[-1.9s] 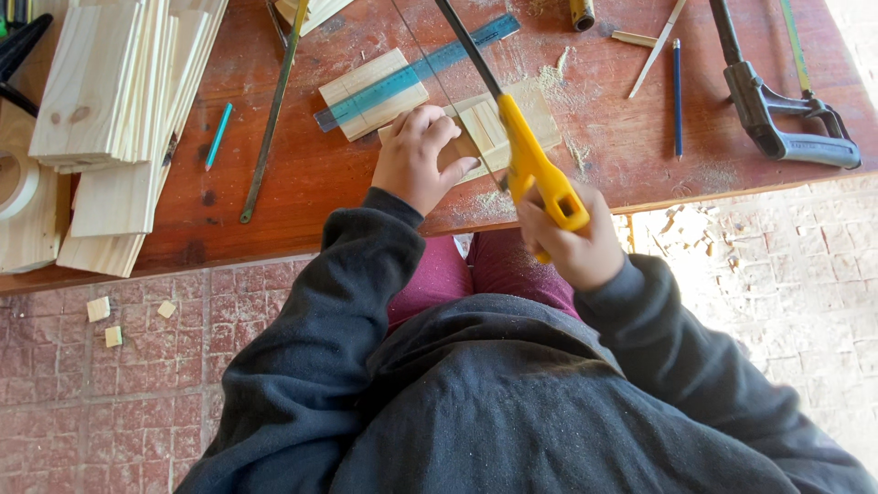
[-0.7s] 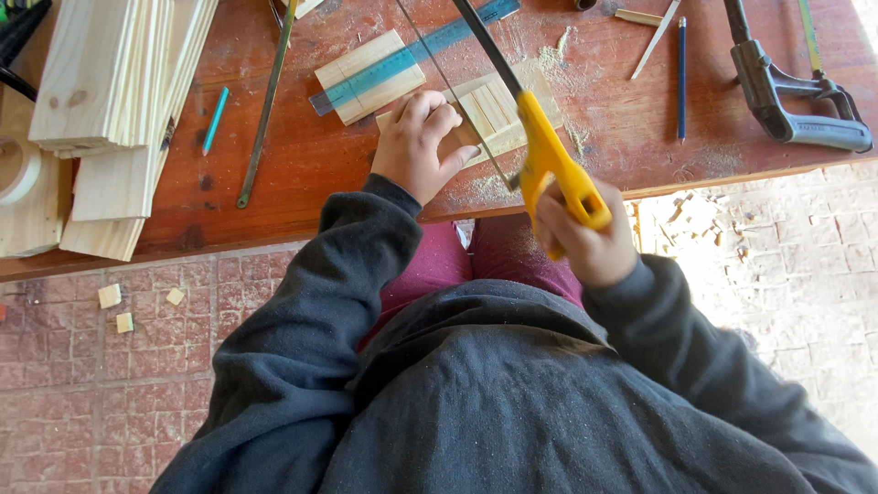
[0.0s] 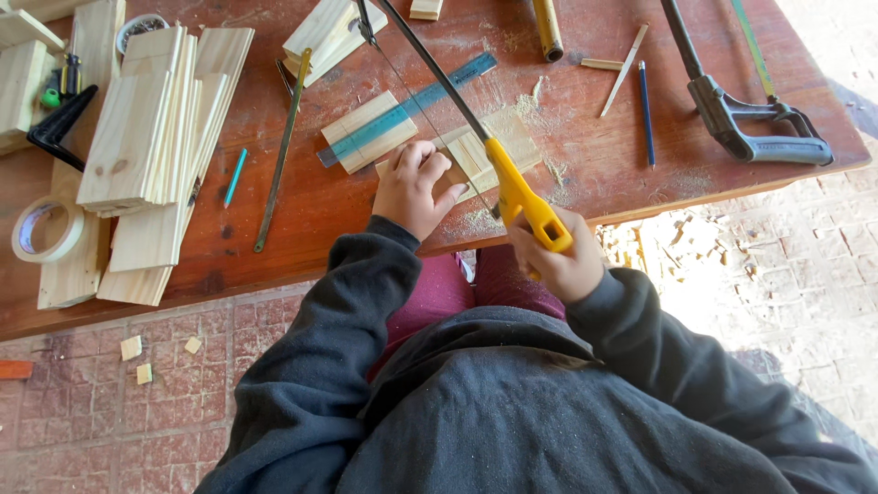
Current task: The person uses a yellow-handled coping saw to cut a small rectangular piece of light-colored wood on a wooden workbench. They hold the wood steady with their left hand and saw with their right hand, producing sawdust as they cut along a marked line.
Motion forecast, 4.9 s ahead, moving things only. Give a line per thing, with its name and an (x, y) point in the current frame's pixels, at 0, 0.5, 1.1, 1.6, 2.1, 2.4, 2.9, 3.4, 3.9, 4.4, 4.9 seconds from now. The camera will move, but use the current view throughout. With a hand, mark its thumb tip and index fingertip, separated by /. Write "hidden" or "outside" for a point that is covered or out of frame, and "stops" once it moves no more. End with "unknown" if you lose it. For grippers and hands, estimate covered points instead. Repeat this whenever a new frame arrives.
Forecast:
yellow-handled coping saw: (506, 173) (539, 212) (549, 220) (553, 227) (547, 219) (513, 167) (528, 180) (521, 174) (517, 186) (530, 206) (558, 208)
small light wood block with marked lines: (464, 156) (465, 152) (468, 155) (467, 154) (465, 154) (466, 156) (473, 156) (465, 148) (458, 147) (461, 148) (443, 156)
left hand: (461, 188)/(445, 169) (459, 186)/(443, 168) (462, 182)/(443, 169) (463, 183)/(444, 166) (461, 184)/(442, 166) (458, 185)/(445, 168) (467, 190)/(448, 168) (449, 188)/(444, 144) (437, 181)/(434, 121) (443, 165)/(433, 159) (448, 163)/(447, 155)
right hand: (514, 232)/(513, 245) (551, 287)/(551, 298) (556, 281)/(561, 293) (558, 286)/(561, 304) (553, 276)/(562, 293) (518, 226)/(520, 239) (533, 242)/(537, 256) (523, 246)/(528, 256) (520, 260)/(524, 268) (531, 281)/(540, 290) (570, 300)/(559, 296)

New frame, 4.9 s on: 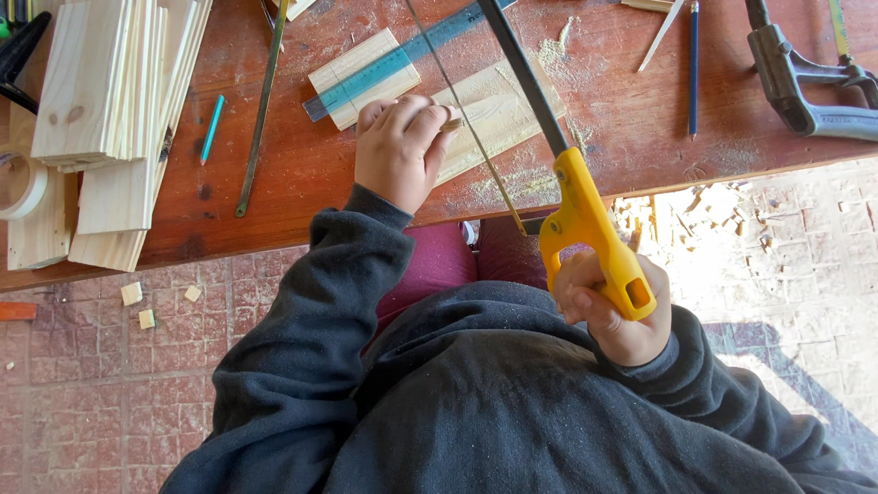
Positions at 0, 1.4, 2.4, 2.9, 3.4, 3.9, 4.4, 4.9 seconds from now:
yellow-handled coping saw: (579, 195) (601, 179) (574, 196) (544, 198) (534, 202) (543, 208) (506, 126) (537, 177)
small light wood block with marked lines: (446, 118) (475, 132) (455, 113) (454, 121) (450, 125) (457, 127) stops
left hand: (452, 127)/(450, 117) (470, 156)/(474, 149) (436, 125)/(424, 108) (448, 166)/(416, 122) (444, 163)/(419, 120) (458, 161)/(422, 119) (454, 169)/(424, 122) (455, 161)/(419, 118)
right hand: (583, 304)/(571, 297) (590, 286)/(580, 282) (567, 295)/(570, 304) (548, 294)/(557, 299) (547, 296)/(557, 302) (553, 299)/(562, 310) (520, 206)/(518, 225) (544, 264)/(543, 278)

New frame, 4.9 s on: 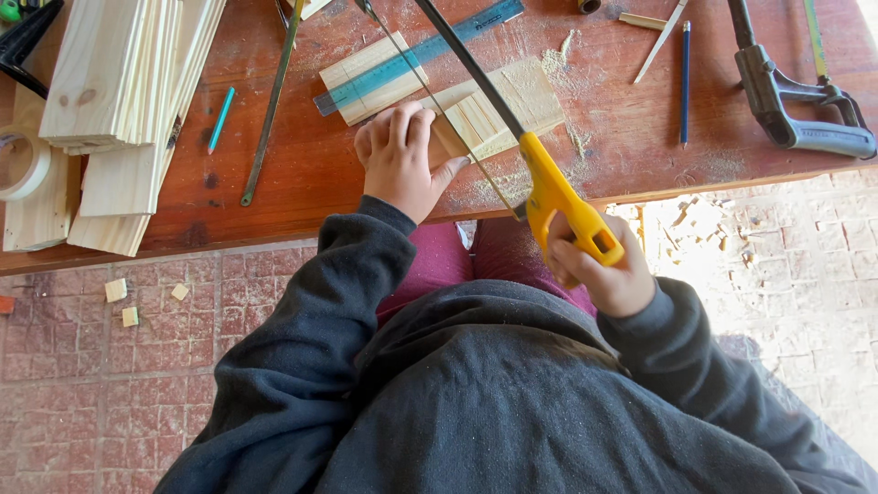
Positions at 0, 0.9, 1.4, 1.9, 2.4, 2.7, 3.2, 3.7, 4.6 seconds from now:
yellow-handled coping saw: (545, 172) (486, 116) (500, 129) (503, 113) (491, 104) (487, 105) (489, 110) (489, 127) (511, 149)
left hand: (462, 159)/(431, 115) (466, 163)/(430, 123) (460, 167)/(436, 116) (460, 166)/(450, 134) (460, 161)/(454, 120) (462, 162)/(456, 122) (458, 161)/(452, 119) (460, 159)/(458, 120) (463, 158)/(451, 104)
right hand: (550, 255)/(547, 269) (493, 188)/(495, 199) (499, 207)/(501, 221) (502, 195)/(501, 206) (493, 187)/(491, 186) (494, 192)/(489, 179) (522, 203)/(493, 189) (530, 222)/(504, 189) (517, 244)/(521, 240)

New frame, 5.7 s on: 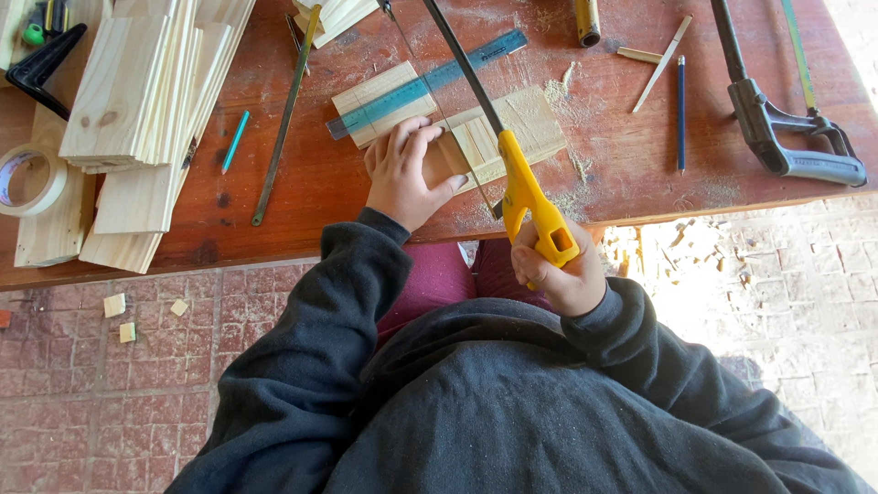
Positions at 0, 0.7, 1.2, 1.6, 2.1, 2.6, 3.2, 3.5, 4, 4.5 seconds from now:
yellow-handled coping saw: (519, 167) (500, 163) (519, 168) (523, 186) (527, 177) (501, 136) (508, 135) (502, 140) (507, 159) (527, 196)
left hand: (461, 182)/(439, 134) (460, 179)/(436, 139) (463, 174)/(437, 134) (462, 179)/(438, 134) (462, 175)/(446, 153) stops
right hand: (519, 262)/(520, 253) (505, 246)/(511, 247) (524, 262)/(524, 255) (532, 285)/(527, 268) (538, 275)/(533, 261) (503, 218)/(504, 222) (503, 218)/(502, 223) (495, 225)/(496, 228) (501, 247)/(500, 248) (529, 294)/(523, 286)

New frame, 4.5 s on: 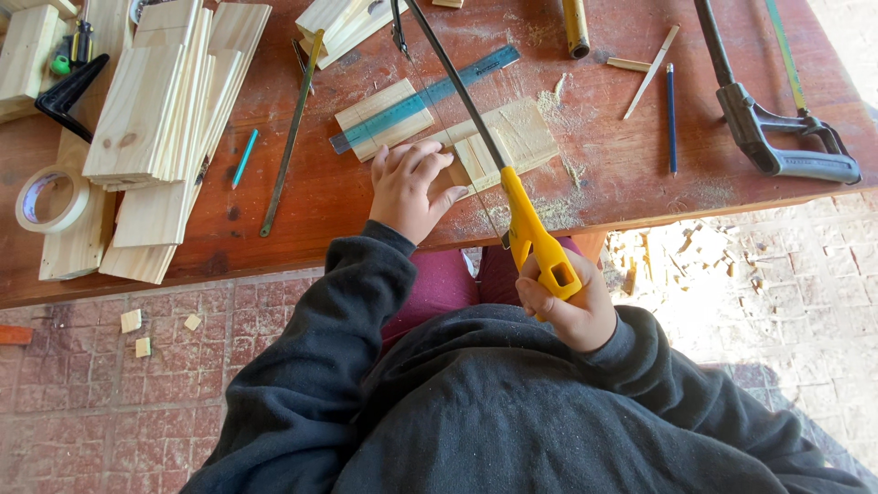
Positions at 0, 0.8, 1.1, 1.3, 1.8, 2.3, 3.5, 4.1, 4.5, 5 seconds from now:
yellow-handled coping saw: (520, 202) (489, 134) (493, 135) (491, 134) (510, 180) (506, 162) (510, 152) (517, 177) (514, 189) (508, 160)
right hand: (524, 296)/(519, 288) (487, 206)/(489, 211) (489, 210)/(491, 212) (487, 210)/(489, 215) (506, 266)/(510, 270) (508, 237)/(511, 244) (522, 226)/(521, 241) (536, 266)/(530, 251) (532, 278)/(530, 254) (524, 225)/(526, 238)

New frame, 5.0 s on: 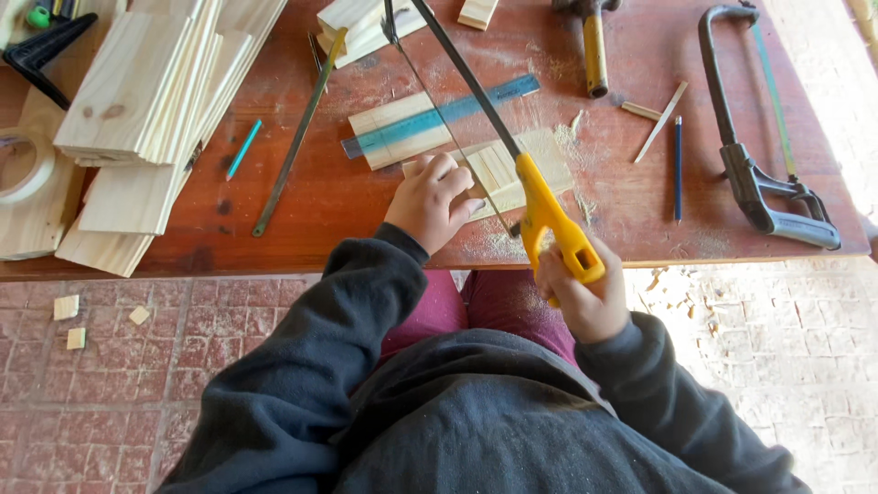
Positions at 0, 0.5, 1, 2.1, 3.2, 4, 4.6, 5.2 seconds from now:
yellow-handled coping saw: (536, 189) (559, 224) (572, 225) (554, 190) (569, 238) (572, 246) (541, 188) (541, 211)
left hand: (473, 200)/(465, 189) (477, 204)/(467, 191) (479, 202)/(460, 191) (474, 196)/(461, 187) (475, 206)/(467, 193) (477, 205)/(462, 195) (480, 214)/(462, 183) (474, 205)/(456, 171)
right hand: (546, 257)/(546, 271) (563, 292)/(566, 302) (581, 285)/(585, 315) (564, 253)/(562, 262) (579, 311)/(580, 314) (585, 310)/(586, 321) (546, 259)/(545, 268) (542, 292)/(536, 280)

